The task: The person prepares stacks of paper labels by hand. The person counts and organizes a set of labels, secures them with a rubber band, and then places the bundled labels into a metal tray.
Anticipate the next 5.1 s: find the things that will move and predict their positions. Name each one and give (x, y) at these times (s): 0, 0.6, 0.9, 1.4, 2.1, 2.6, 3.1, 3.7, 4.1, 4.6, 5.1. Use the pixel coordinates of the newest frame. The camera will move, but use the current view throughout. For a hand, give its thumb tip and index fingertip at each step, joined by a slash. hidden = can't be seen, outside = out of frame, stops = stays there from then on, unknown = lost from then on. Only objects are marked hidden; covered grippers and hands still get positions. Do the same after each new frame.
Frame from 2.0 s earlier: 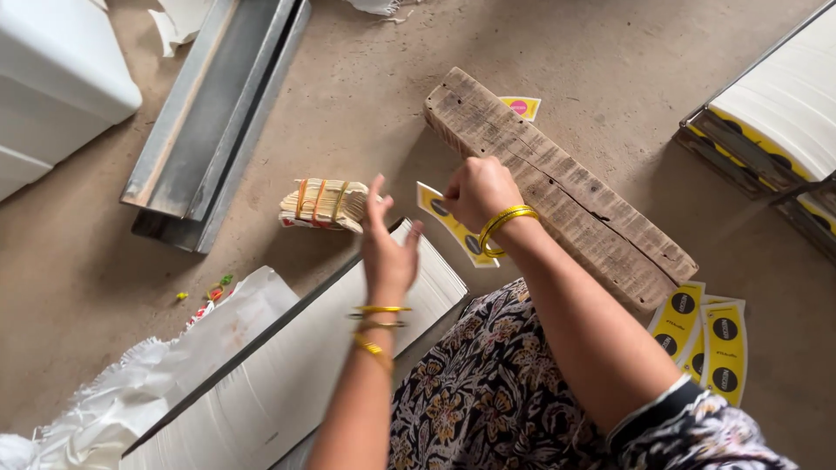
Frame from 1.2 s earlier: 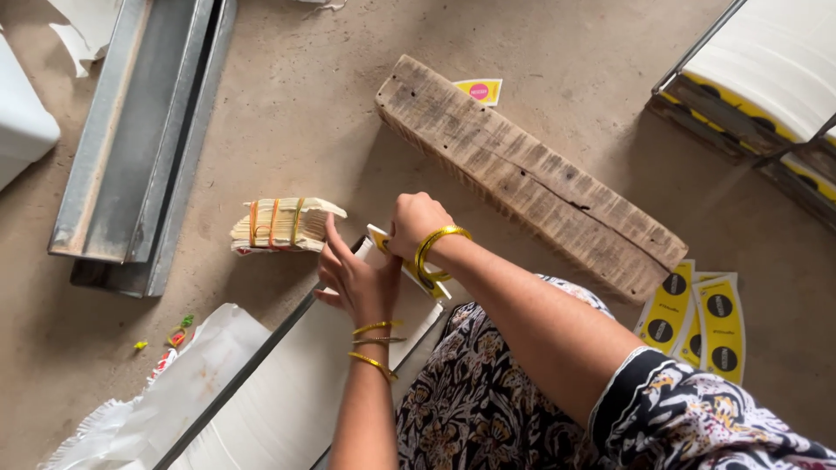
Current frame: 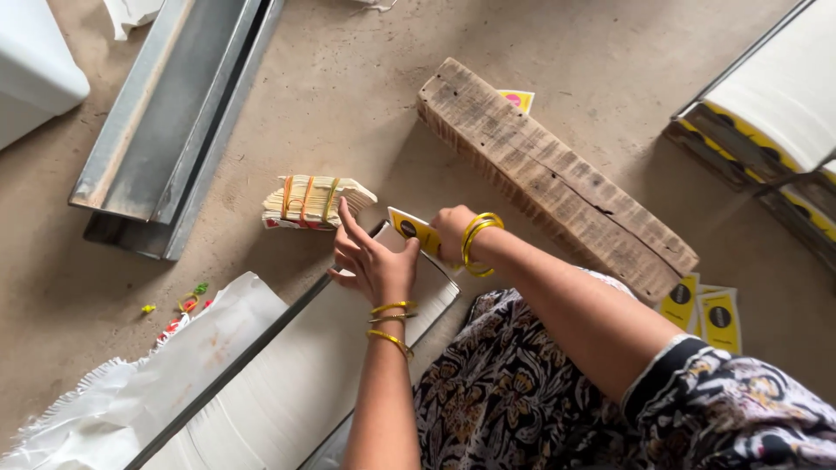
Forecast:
thin stack of yellow labels: (427, 239) (428, 247) (425, 241) (427, 241) (428, 247) (428, 254) (428, 254) (431, 252) (419, 258) (415, 257) (423, 259)
left hand: (418, 242)/(336, 202) (415, 238)/(333, 202) (416, 237)/(332, 202) (412, 239)/(330, 203) (413, 237)/(332, 204) (416, 238)/(331, 204) (416, 230)/(333, 206) (413, 228)/(327, 205) (402, 243)/(322, 204) stops
right hand: (438, 256)/(435, 238) (448, 271)/(441, 245) (449, 272)/(440, 244) (450, 269)/(458, 258) (458, 272)/(459, 266) (433, 251)/(442, 241) (409, 224)/(409, 216) (408, 227)/(412, 222) (437, 259)/(444, 257) (445, 263)/(447, 260) (448, 268)/(447, 264)

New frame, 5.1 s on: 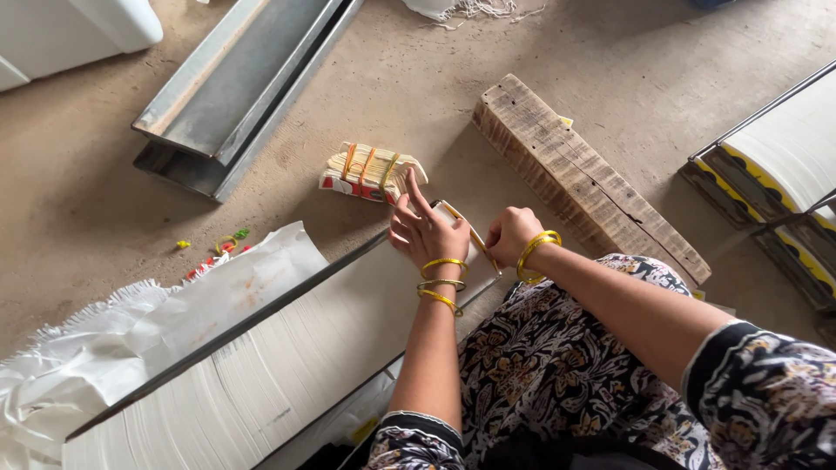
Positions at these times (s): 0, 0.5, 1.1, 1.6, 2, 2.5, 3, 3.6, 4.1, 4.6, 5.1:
rubber-banded paper bundle: (370, 174) (370, 174) (370, 174) (370, 174) (370, 174) (370, 174) (370, 174) (370, 174) (397, 165) (414, 207) (435, 235)
left hand: (457, 222)/(405, 172) (465, 221)/(413, 172) (472, 213)/(411, 171) (461, 219)/(407, 169) (458, 222)/(405, 173) (454, 224)/(410, 172) (457, 226)/(419, 172) (468, 224)/(409, 175) (391, 185)/(417, 137) (438, 228)/(413, 174) (466, 229)/(426, 185)
right hand: (490, 252)/(489, 249) (474, 207)/(479, 210) (456, 215)/(460, 212) (473, 234)/(479, 232) (492, 254)/(496, 252) (493, 253)/(497, 252) (497, 255)/(499, 253) (520, 284)/(524, 276) (493, 177)/(501, 189) (495, 173)/(498, 180) (503, 168)/(505, 174)

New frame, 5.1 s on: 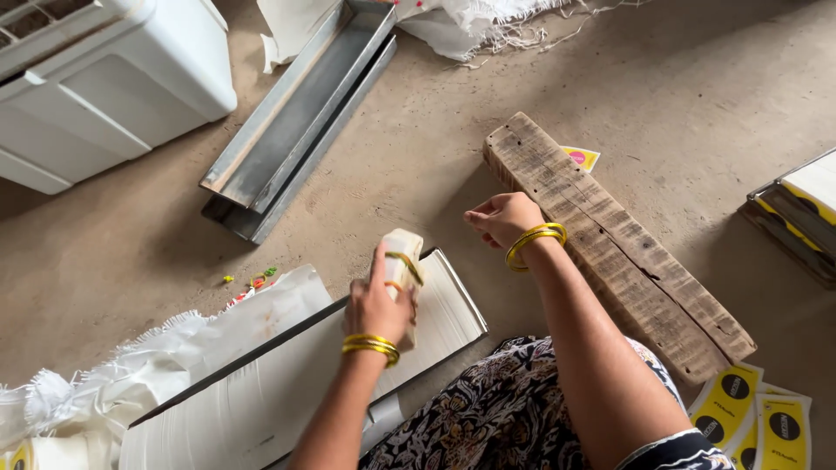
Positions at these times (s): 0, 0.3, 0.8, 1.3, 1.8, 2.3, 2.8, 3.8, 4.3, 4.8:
rubber-banded paper bundle: (396, 285) (430, 207) (464, 266) (473, 278) (435, 215) (467, 247) (482, 280) (331, 239) stops
metal tray filled with labels: (307, 381) (307, 381) (307, 381) (307, 381) (307, 381) (307, 381) (307, 381) (304, 387) (310, 388) (363, 360)
left hand: (410, 285)/(371, 241) (448, 239)/(429, 194) (467, 272)/(458, 228) (488, 314)/(472, 271) (451, 235)/(435, 204) (472, 257)/(468, 223) (484, 317)/(479, 280) (425, 255)/(426, 257) (433, 259)/(435, 258) outside
right hand: (465, 218)/(475, 221) (499, 186)/(500, 190) (532, 161)/(527, 163) (553, 156)/(548, 157) (558, 155)/(553, 156) (540, 157)/(535, 159) (548, 156)/(544, 158) (447, 271)/(462, 278) (463, 279)/(479, 286) (497, 263)/(484, 258)

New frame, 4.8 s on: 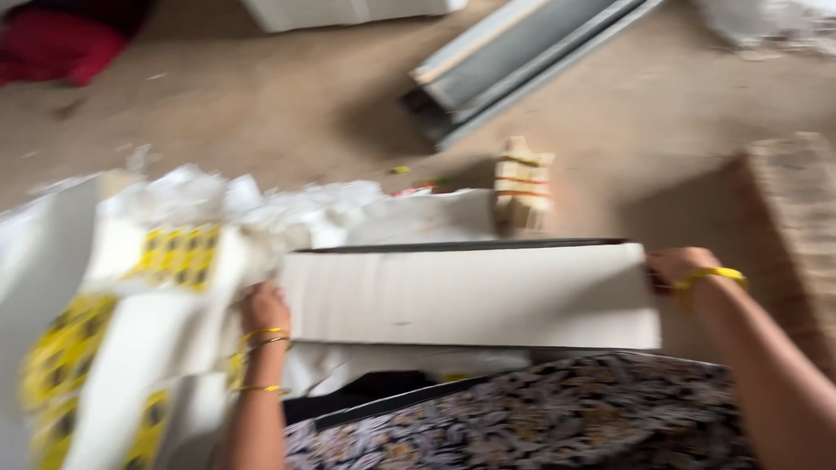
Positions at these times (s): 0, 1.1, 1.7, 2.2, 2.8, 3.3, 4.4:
metal tray filled with labels: (468, 295) (452, 276) (468, 279) (468, 279) (467, 281) (468, 292) (369, 309)
left hand: (281, 292)/(275, 288) (303, 260)/(303, 255) (299, 284)/(283, 261) (306, 281)/(293, 259) (318, 283)/(308, 255) (301, 324)/(296, 320) (280, 339)/(288, 312)
right hand: (665, 275)/(650, 264) (349, 237)/(352, 239) (340, 257)/(343, 253) (345, 257)/(347, 256) (339, 264)/(345, 260) (344, 263)/(351, 258) (315, 280)/(320, 276)

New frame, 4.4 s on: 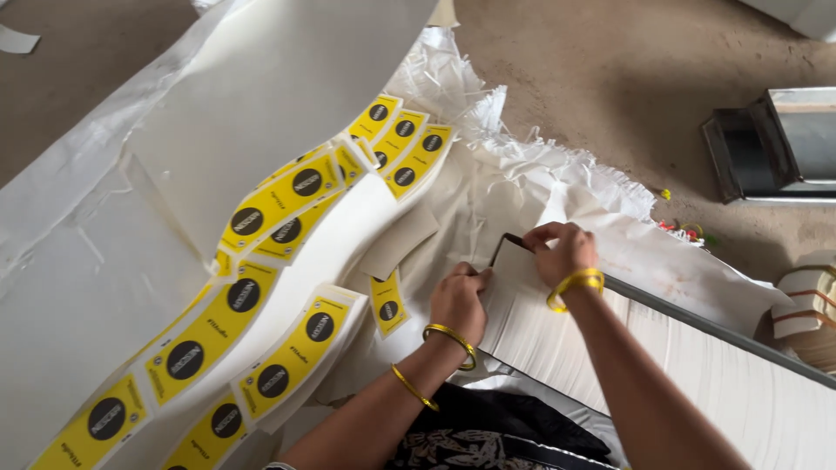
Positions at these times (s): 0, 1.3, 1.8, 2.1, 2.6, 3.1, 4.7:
metal tray filled with labels: (699, 385) (610, 343) (671, 362) (743, 416) (714, 405) (744, 414) (700, 360)
left hand: (472, 295)/(493, 271) (454, 255)/(449, 253) (541, 269)/(514, 223) (562, 275)/(548, 238) (538, 237)/(543, 237) (535, 254)/(561, 248) (592, 283)/(590, 246)
right hand: (521, 247)/(524, 245) (459, 260)/(495, 213) (619, 290)/(648, 256) unknown

